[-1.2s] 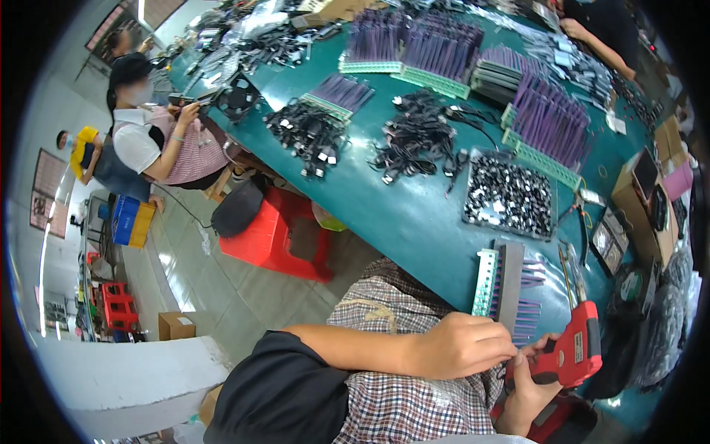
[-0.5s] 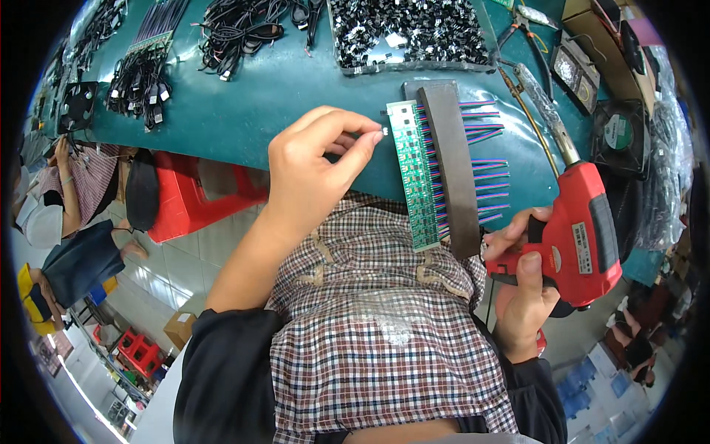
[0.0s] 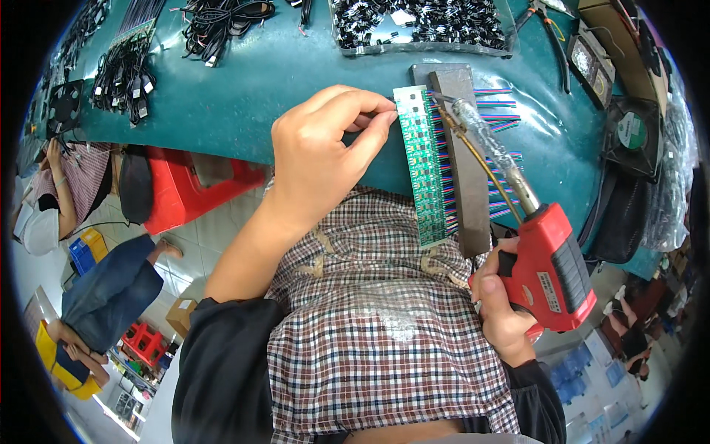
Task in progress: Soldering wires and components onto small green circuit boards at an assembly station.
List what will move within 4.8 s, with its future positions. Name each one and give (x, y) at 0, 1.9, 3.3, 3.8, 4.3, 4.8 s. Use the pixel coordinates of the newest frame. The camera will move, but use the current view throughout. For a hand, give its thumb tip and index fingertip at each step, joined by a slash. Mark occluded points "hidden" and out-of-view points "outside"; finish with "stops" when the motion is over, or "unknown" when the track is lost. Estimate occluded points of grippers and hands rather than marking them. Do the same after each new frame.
red soldering gun: (546, 262) (528, 256) (530, 257) (529, 259) (540, 260) (534, 257)
right hand: (478, 278)/(502, 239) (472, 268)/(481, 267) (473, 268)/(483, 266) (473, 270)/(483, 272) (479, 268)/(490, 268) (475, 268)/(486, 256)

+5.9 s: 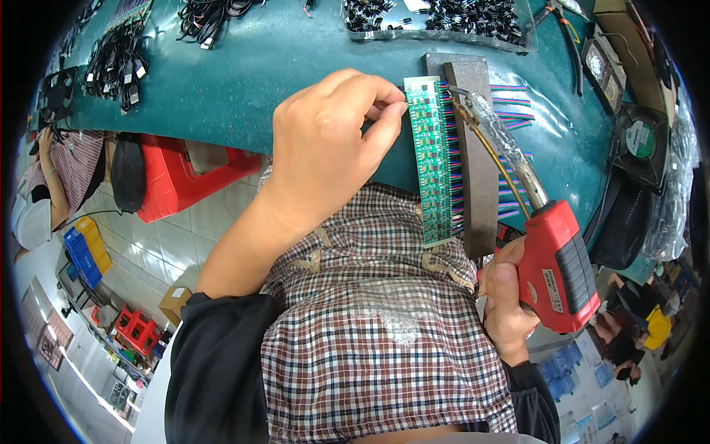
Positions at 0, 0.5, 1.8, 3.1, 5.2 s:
red soldering gun: (555, 262) (578, 263) (565, 275) (531, 259) (531, 265)
right hand: (491, 264)/(503, 262) (518, 261)/(525, 259) (502, 277)/(511, 273) (473, 270)/(481, 265) (471, 274)/(484, 278)

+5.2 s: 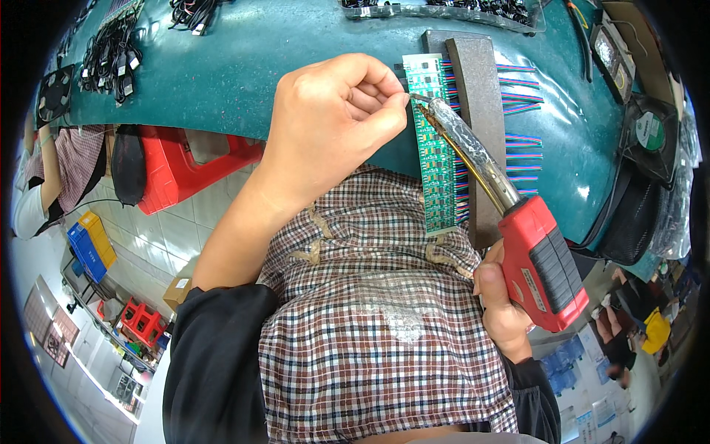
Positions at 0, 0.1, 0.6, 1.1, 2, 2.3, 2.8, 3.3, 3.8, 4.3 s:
red soldering gun: (538, 258) (543, 261) (538, 263) (550, 265) (573, 271) (576, 271) (575, 273) (569, 271) stops
small black component with metal legs: hidden (409, 95) (409, 97) (407, 92) (403, 81) stops
small black component with metal legs: hidden hidden hidden hidden hidden hidden hidden (377, 94) (398, 109) (396, 101)
right hand: (476, 265)/(488, 270) (478, 266)/(491, 269) (479, 267)/(489, 272) (488, 269)/(499, 270) (512, 267)/(519, 262) (517, 267)/(522, 262) (514, 269)/(523, 262) (503, 269)/(512, 265) stops

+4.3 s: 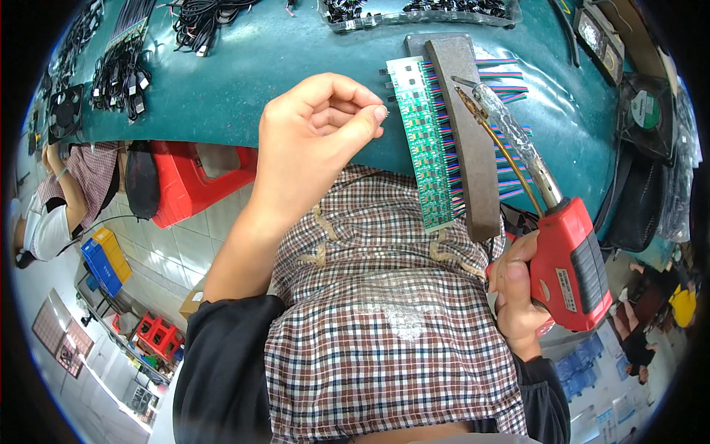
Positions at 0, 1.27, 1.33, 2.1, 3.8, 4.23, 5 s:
red soldering gun: (570, 259) (542, 257) (542, 256) (540, 255) (544, 263) (549, 259) (641, 251)
small black component with metal legs: (386, 105) (399, 112) (398, 112) (401, 112) (399, 112) (398, 112) (392, 99)
left hand: (378, 111)/(371, 103) (390, 117)/(386, 108) (390, 117)/(386, 108) (393, 116)/(389, 107) (391, 117)/(388, 106) (391, 118)/(388, 106) (361, 35)/(354, 28)
right hand: (504, 262)/(514, 255) (481, 267)/(493, 258) (480, 266)/(490, 262) (483, 262)/(496, 266) (485, 269)/(496, 271) (490, 267)/(501, 270) (601, 237)/(592, 238)

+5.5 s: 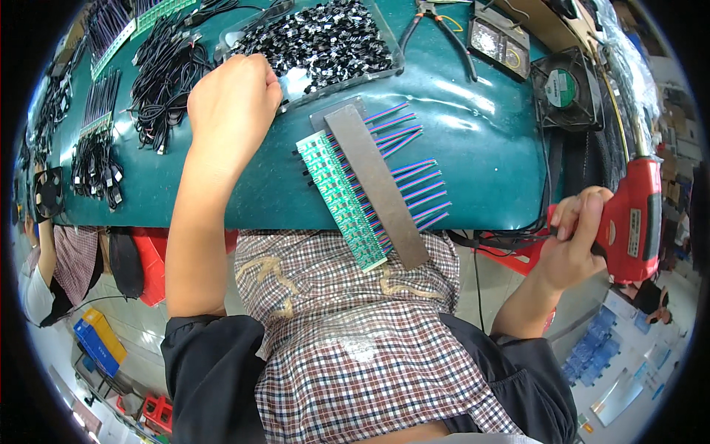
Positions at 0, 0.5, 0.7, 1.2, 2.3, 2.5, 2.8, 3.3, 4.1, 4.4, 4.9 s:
red soldering gun: (635, 216) (580, 153) (573, 197) (500, 197) (498, 282) (489, 277) (482, 271) (481, 269) (490, 273) (486, 273) (493, 272)
small black component with metal legs: hidden hidden hidden (392, 244) (323, 189) stops
left hand: (269, 85)/(259, 83) (265, 76)/(256, 75) (309, 139)/(314, 129) (383, 250)/(377, 232) (316, 191)/(314, 186) stops
right hand: (589, 192)/(584, 191) (543, 155)/(546, 152) (509, 205)/(528, 180) (406, 255)/(426, 194) (440, 303)/(448, 265) (439, 296)/(438, 276) (436, 288)/(437, 278) (429, 289)/(441, 288) (436, 290)/(445, 291) (433, 292)/(445, 293) (439, 290)/(443, 280)

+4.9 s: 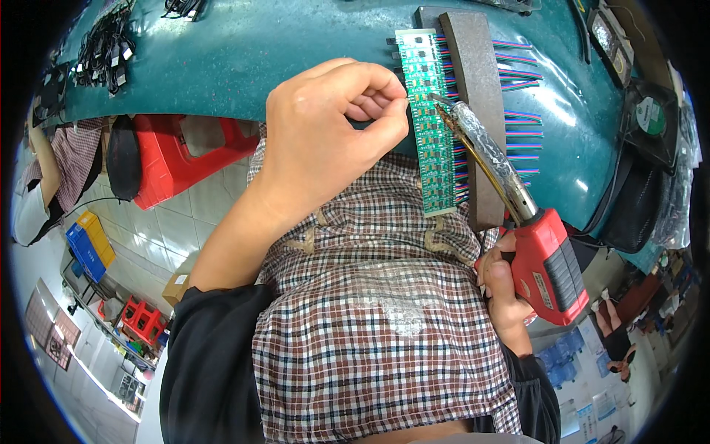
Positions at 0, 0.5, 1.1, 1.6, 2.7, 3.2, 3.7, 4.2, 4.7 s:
red soldering gun: (547, 263) (554, 267) (568, 267) (578, 260) (575, 267) (537, 265) (533, 263) (534, 270) (537, 271)
small black component with metal legs: hidden hidden hidden (481, 252) (407, 116) stops
left hand: (397, 103)/(394, 93) outside outside (460, 262)/(468, 245) (392, 120)/(393, 110) (389, 118)/(396, 108) (395, 120)/(396, 110) stops
right hand: (487, 262)/(493, 252) (499, 262)/(509, 240) (506, 259)/(521, 232) (477, 257)/(530, 215) (505, 273)/(533, 224) (481, 264)/(487, 254) stops

